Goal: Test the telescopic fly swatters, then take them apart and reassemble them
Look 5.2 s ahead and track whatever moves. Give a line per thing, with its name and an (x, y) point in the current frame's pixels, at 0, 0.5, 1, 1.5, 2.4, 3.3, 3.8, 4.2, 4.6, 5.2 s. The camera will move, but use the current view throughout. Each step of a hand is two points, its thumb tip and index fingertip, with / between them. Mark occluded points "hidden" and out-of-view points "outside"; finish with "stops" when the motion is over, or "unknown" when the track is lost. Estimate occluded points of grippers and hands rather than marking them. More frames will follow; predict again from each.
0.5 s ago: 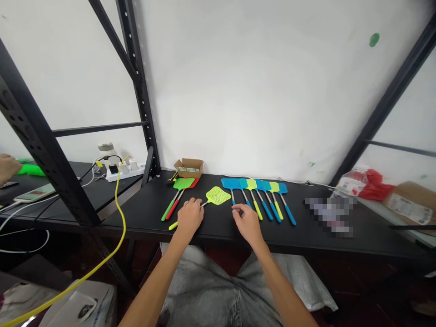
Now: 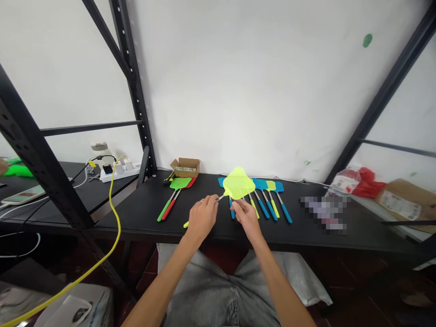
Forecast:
yellow telescopic fly swatter: (222, 197) (232, 207) (235, 207) stops
left hand: (217, 204)/(218, 201) (227, 214)/(228, 208) (229, 214)/(229, 209) (228, 213)/(228, 208) (223, 211)/(223, 220) (221, 210)/(219, 212) (215, 210)/(214, 210) (219, 211)/(219, 208) (230, 213)/(227, 213) (229, 212)/(226, 213)
right hand: (234, 204)/(230, 202) (236, 204)/(234, 204) (238, 204)/(237, 204) (240, 202)/(239, 201) (241, 203)/(239, 203) (244, 201)/(244, 201) (247, 201)/(248, 200) (250, 199)/(249, 198) (235, 206)/(230, 207) (242, 202)/(236, 204)

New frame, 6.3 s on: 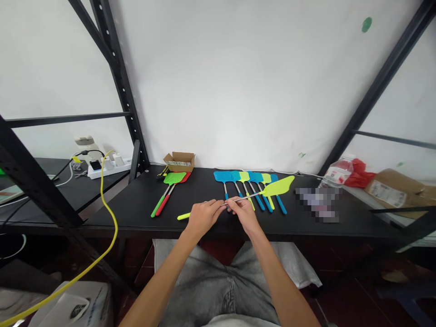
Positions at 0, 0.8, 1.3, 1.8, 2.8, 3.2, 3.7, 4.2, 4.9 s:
yellow telescopic fly swatter: (236, 201) (237, 200) (235, 198) (241, 198) (251, 196) (252, 195) (255, 195) (259, 197) (254, 197)
left hand: (224, 208)/(223, 206) (217, 208)/(217, 206) (215, 206)/(214, 204) (218, 207)/(218, 204) (218, 208)/(217, 206) (220, 208)/(219, 206) (220, 208)/(220, 205) (216, 208)/(217, 208) (201, 204)/(201, 202)
right hand: (229, 200)/(225, 202) (249, 192)/(242, 198) (241, 193)/(235, 197) (233, 196)/(227, 200) (236, 197)/(231, 199) (232, 198)/(226, 202) (243, 194)/(237, 198) (257, 193)/(249, 198) (259, 193)/(251, 196)

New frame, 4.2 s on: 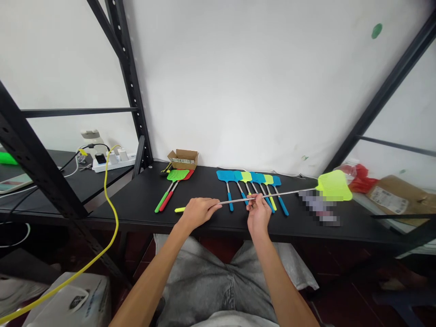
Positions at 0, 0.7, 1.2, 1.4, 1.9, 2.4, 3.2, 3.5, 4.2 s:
yellow telescopic fly swatter: (263, 196) (258, 197) (258, 196) (249, 196) (226, 196) (229, 196) (204, 191) (197, 192) (196, 192)
left hand: (220, 206)/(220, 205) (205, 201)/(205, 199) (201, 197)/(201, 195) (193, 191)/(194, 190) (201, 193)/(204, 191) (218, 208)/(218, 209) (193, 188)/(193, 194) (188, 189)/(187, 197) (190, 188)/(190, 198)
right hand: (261, 193)/(252, 198) (263, 192)/(254, 196) (260, 192)/(252, 194) (260, 192)/(253, 192) (258, 192)/(251, 193) (261, 192)/(257, 194) (253, 191)/(246, 191) (252, 192)/(245, 192) (250, 192)/(246, 193)

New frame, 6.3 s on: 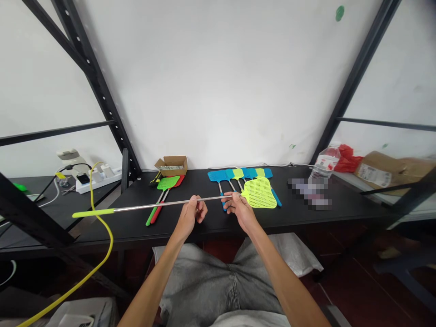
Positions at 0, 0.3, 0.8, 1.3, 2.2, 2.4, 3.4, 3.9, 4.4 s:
yellow telescopic fly swatter: (184, 202) (188, 198) (191, 199) (190, 199) (192, 205) (192, 204) (205, 199) (208, 204) (212, 202)
left hand: (197, 197)/(201, 210) (192, 194)/(196, 207) (198, 194)/(203, 205) (198, 194)/(200, 206) (179, 197)/(181, 211) (180, 197)/(182, 211) (175, 193)/(185, 209) (164, 200)/(177, 212) (176, 197)/(184, 211)
right hand: (235, 193)/(225, 195) (238, 192)/(231, 189) (248, 190)/(238, 184) (251, 188)/(243, 188) (257, 189)/(249, 192) (255, 189)/(247, 192) (260, 190)/(252, 193) (268, 192)/(256, 194) (267, 191)/(254, 194)

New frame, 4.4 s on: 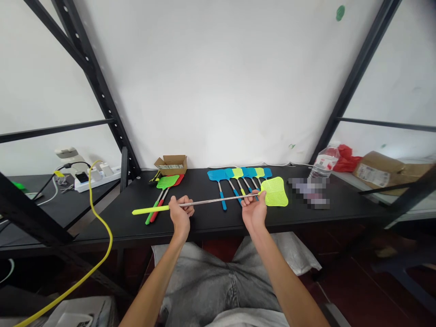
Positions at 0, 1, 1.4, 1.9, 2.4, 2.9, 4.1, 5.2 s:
yellow telescopic fly swatter: (212, 201) (219, 198) (218, 200) (220, 198) (221, 199) (219, 199) (220, 195) (208, 188)
left hand: (176, 196)/(184, 209) (178, 193)/(188, 207) (175, 196)/(183, 208) (185, 195)/(189, 209) (168, 198)/(178, 211) (172, 199)/(178, 211) (193, 196)/(195, 211) (208, 204)/(209, 198)
right hand: (267, 190)/(254, 193) (260, 189)/(251, 191) (265, 190)/(252, 192) (259, 189)/(246, 192) (264, 191)/(251, 190) (262, 191)/(255, 191) (239, 190)/(227, 193) (239, 190)/(231, 190)

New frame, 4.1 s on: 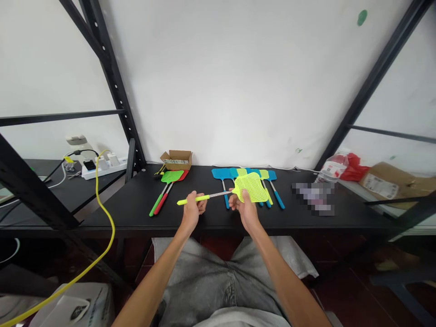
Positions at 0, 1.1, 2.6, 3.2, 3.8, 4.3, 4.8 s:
yellow telescopic fly swatter: (225, 193) (214, 185) stops
green telescopic fly swatter: (165, 189) (165, 189) (165, 189) (170, 188) (229, 193) (234, 200) (235, 202)
left hand: (198, 191)/(199, 206) (212, 201)/(213, 196) (187, 194)/(186, 191) (165, 197)/(165, 189) (217, 199)/(221, 197) (228, 206)/(224, 211) (227, 205)/(223, 219)

